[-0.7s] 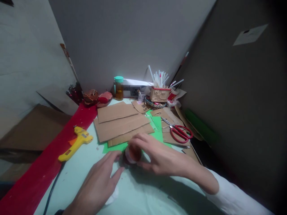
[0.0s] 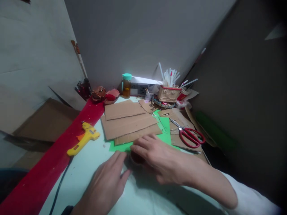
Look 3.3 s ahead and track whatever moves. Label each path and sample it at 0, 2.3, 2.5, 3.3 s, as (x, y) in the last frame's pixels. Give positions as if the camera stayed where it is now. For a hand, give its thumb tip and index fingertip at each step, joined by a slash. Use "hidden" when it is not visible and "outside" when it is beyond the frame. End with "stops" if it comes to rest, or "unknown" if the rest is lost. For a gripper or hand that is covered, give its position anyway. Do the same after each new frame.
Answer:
small jar of brown paint: (135, 162) hidden hidden (140, 150)
round translucent paint-stained lid: (137, 157) (134, 154) (135, 154) (142, 148)
right hand: (145, 167)/(142, 165) (132, 162)/(138, 148) (131, 164)/(141, 152) (140, 156)/(146, 150)

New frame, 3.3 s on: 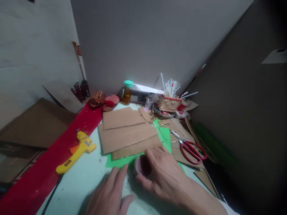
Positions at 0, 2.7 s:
small jar of brown paint: (141, 169) (136, 102)
round translucent paint-stained lid: (143, 165) (136, 100)
right hand: (141, 176)/(147, 168) (135, 101)/(138, 99)

